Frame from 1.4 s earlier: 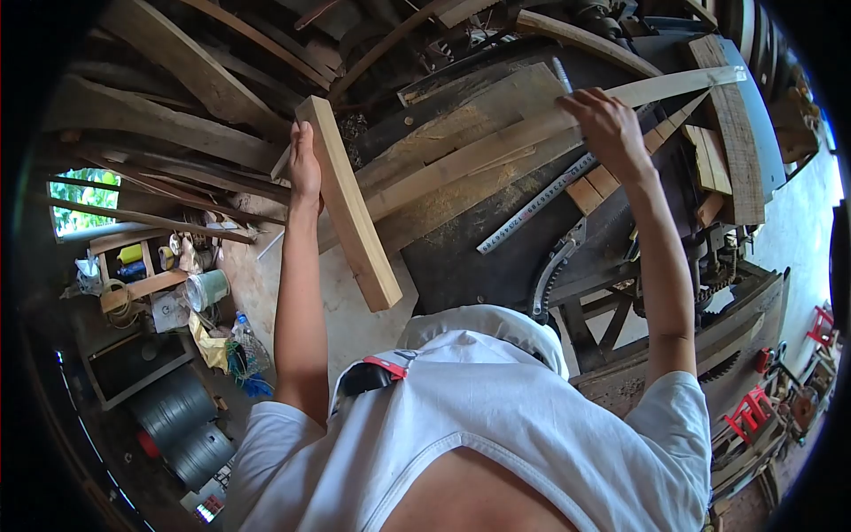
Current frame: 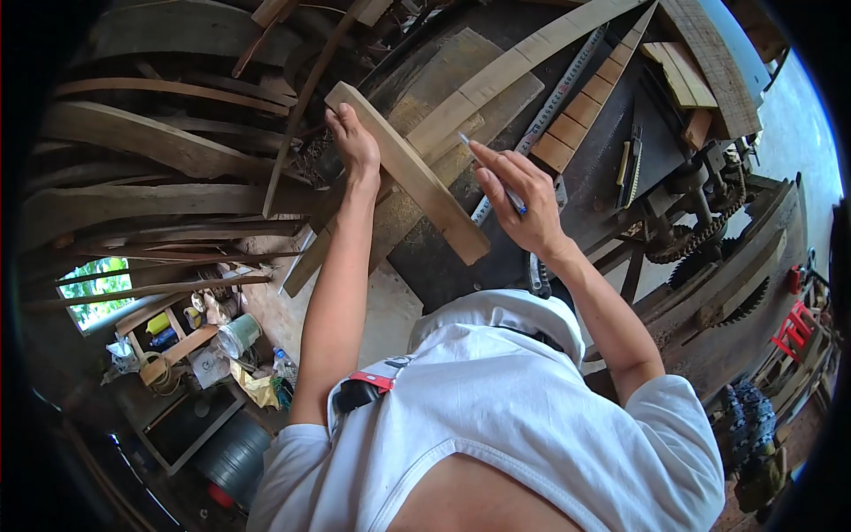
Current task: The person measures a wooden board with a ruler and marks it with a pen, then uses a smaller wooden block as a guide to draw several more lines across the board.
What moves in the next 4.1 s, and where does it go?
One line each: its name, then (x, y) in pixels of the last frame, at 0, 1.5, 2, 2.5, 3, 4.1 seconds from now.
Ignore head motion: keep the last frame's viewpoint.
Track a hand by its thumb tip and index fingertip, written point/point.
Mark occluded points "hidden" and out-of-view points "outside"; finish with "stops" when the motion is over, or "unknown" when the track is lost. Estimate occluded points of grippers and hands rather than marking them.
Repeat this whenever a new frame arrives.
short wooden block: (410, 170) (406, 168) (406, 168) (406, 167) (451, 123) (452, 117)
white pen with blue end: (492, 173) (448, 174) (436, 163) (442, 173) (551, 142) (526, 132)
right hand: (482, 176)/(479, 146) (449, 182)/(436, 159) (440, 173)/(426, 149) (443, 177)/(432, 157) (545, 140)/(539, 120) (522, 133)/(507, 112)

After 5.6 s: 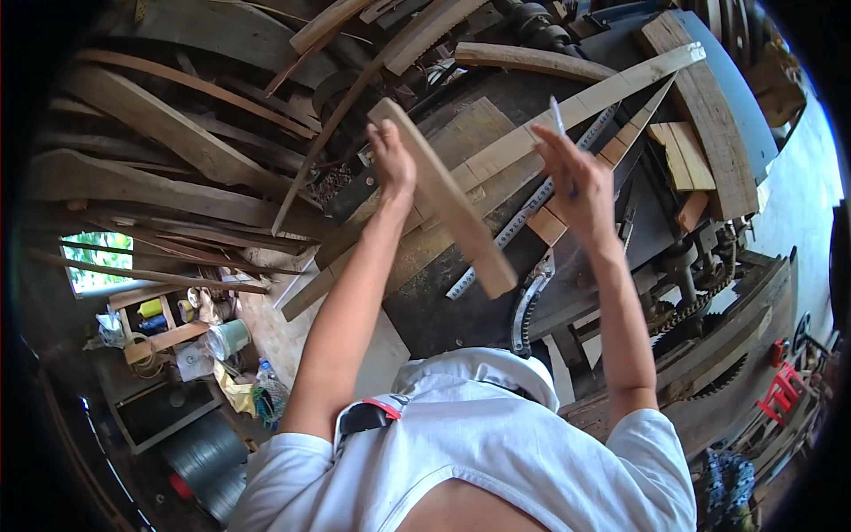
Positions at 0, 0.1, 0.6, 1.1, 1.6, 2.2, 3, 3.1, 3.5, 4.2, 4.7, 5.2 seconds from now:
short wooden block: (443, 194) (412, 212) (324, 289) (377, 250) (384, 235) (387, 231) (455, 212) stops
long curved wooden board with pen lines: (485, 162) (485, 162) (415, 209) (433, 196) (486, 181) (471, 200) (502, 185) stops
white pen with blue end: (561, 133) (563, 105) (477, 131) (527, 100) (550, 136) (557, 154) (585, 167) (581, 194) (539, 245) (501, 250) (496, 246) (491, 229)
left hand: (384, 116)/(370, 123) (349, 135)/(339, 134) (253, 245)/(255, 243) (314, 176)/(315, 155) (332, 156)/(326, 147) (340, 148)/(339, 134) (423, 127)/(404, 121) stops
right hand: (544, 155)/(538, 130) (547, 142)/(543, 105) (487, 182)/(470, 150) (543, 149)/(521, 122) (567, 169)/(541, 150) (559, 195)/(542, 163) (553, 204)/(556, 160) (547, 222)/(557, 180) (520, 252)/(520, 234) (499, 251)/(497, 232) (492, 249)/(491, 228) (492, 238)/(488, 218)

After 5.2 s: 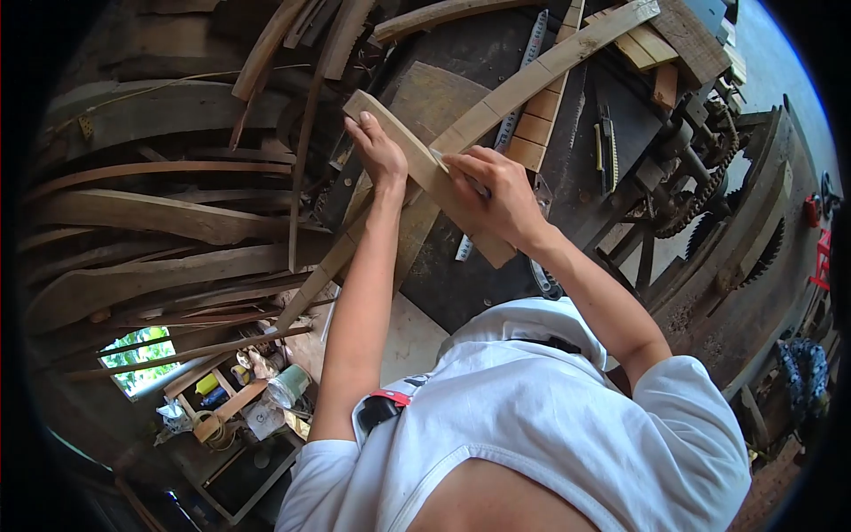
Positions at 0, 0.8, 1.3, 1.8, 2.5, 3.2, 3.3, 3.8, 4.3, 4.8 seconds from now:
short wooden block: (430, 174) (431, 175) (482, 127) hidden hidden hidden hidden hidden (483, 129) (483, 124)
white pen with blue end: (459, 173) (533, 186) (575, 150) (563, 144) (557, 138) (552, 138) (551, 136) (532, 113) (546, 129) (563, 148)
right hand: (463, 181)/(452, 163) (533, 184)/(523, 168) (570, 148)/(566, 130) (561, 145)/(557, 125) (553, 141)/(545, 122) (548, 138)/(539, 122) (546, 138)/(537, 121) (529, 116)/(519, 102) (544, 128)/(531, 115) (562, 147)/(553, 133)

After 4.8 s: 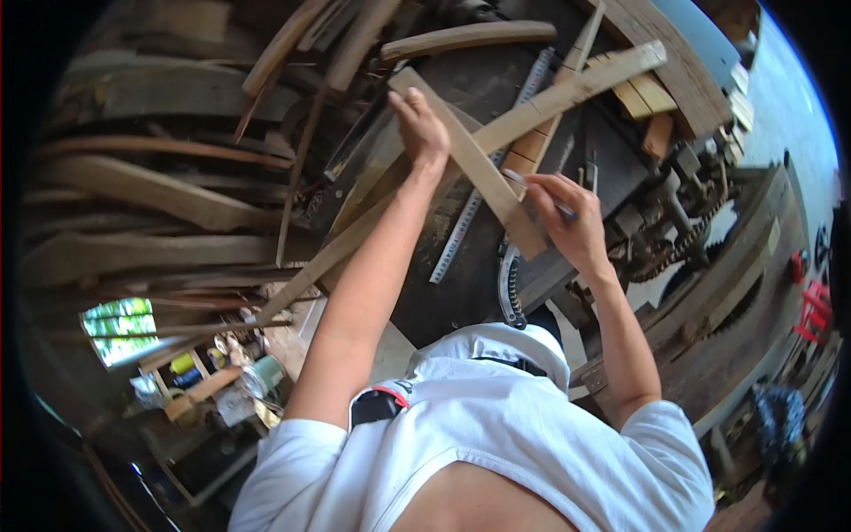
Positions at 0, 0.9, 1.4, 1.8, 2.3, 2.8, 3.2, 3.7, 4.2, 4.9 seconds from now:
short wooden block: (471, 157) (320, 315) (303, 324) (299, 314) (290, 357) (295, 352) (290, 345) (308, 309) (360, 247) (359, 245)
long curved wooden board with pen lines: (465, 153) (372, 223) (289, 231) (403, 192) (441, 156) (454, 181) (460, 156) (415, 193) (437, 186) (437, 186)
white pen with blue end: (539, 193) (390, 174) (326, 211) (427, 136) (508, 90) (512, 90) (558, 151) (365, 209) (420, 288) (377, 287)
left hand: (411, 87)/(388, 91) (251, 313)/(253, 310) (241, 327)/(246, 320) (240, 320)/(244, 308) (240, 365)/(248, 352) (241, 359)/(246, 345) (232, 350)/(236, 342) (240, 286)/(255, 268) (294, 196)/(301, 183) (301, 196)/(297, 190)
right hand: (538, 192)/(531, 177) (415, 209)/(386, 189) (362, 278)/(331, 257) (105, 53)/outside (488, 103)/(509, 114) (489, 109)/(528, 127) (507, 137)/(553, 135) (377, 235)/(362, 216) (412, 288)/(412, 281) (373, 288)/(366, 273)

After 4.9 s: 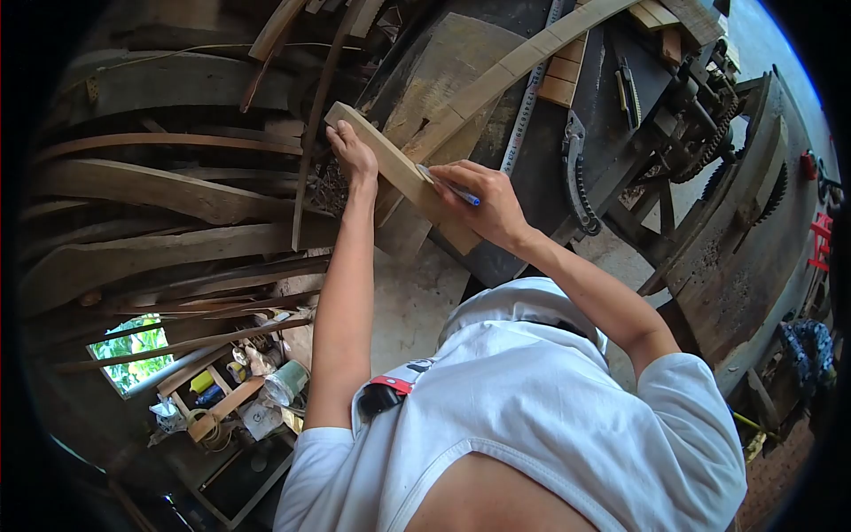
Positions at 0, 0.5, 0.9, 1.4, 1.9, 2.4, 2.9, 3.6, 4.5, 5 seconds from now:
white pen with blue end: (448, 185) (436, 167) (430, 166) (443, 177) (425, 162) (440, 176) (470, 190) (445, 185) stops
right hand: (443, 187)/(434, 171) (432, 169)/(421, 156) (428, 170)/(418, 154) (437, 181)/(430, 168) (421, 166)/(415, 154) (433, 176)/(426, 164) (461, 188)/(456, 182) (441, 186)/(430, 172) stops

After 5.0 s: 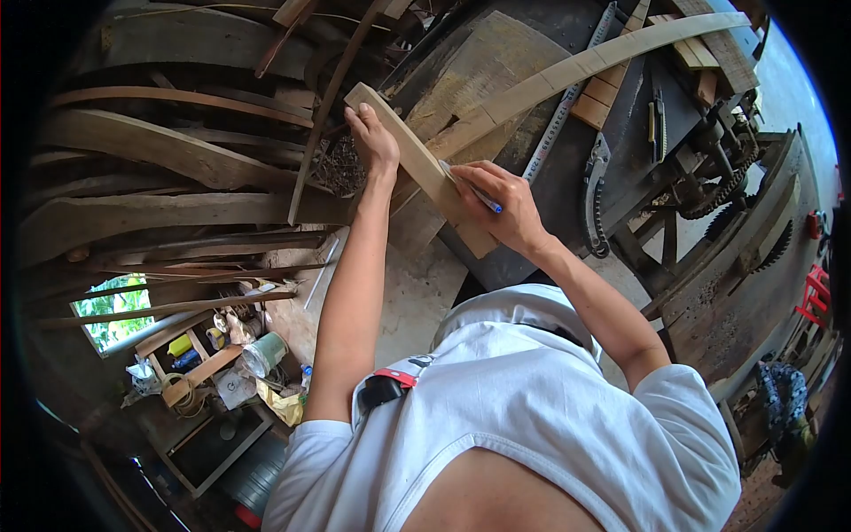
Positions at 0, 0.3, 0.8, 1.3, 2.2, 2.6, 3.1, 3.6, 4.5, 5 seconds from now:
short wooden block: (420, 165) (420, 165) (422, 165) (421, 166) (408, 175) (456, 139) (466, 132) stops
white pen with blue end: (471, 188) (461, 173) (471, 180) (457, 164) (540, 174) (565, 155) (561, 145) (549, 136) (538, 144) (541, 143)
left hand: (361, 102)/(346, 107) (361, 103)/(346, 107) (362, 101)/(348, 105) (362, 102)/(346, 105) (348, 104)/(358, 102) (400, 59)/(393, 61) (420, 52)/(401, 58) (416, 49)/(392, 58) stops
right hand: (465, 190)/(457, 171) (458, 177)/(448, 160) (463, 181)/(455, 168) (449, 165)/(441, 150) (533, 173)/(526, 163) (559, 151)/(551, 142) (555, 141)/(548, 130) (541, 133)/(534, 120) (531, 143)/(524, 126) (534, 143)/(527, 126)

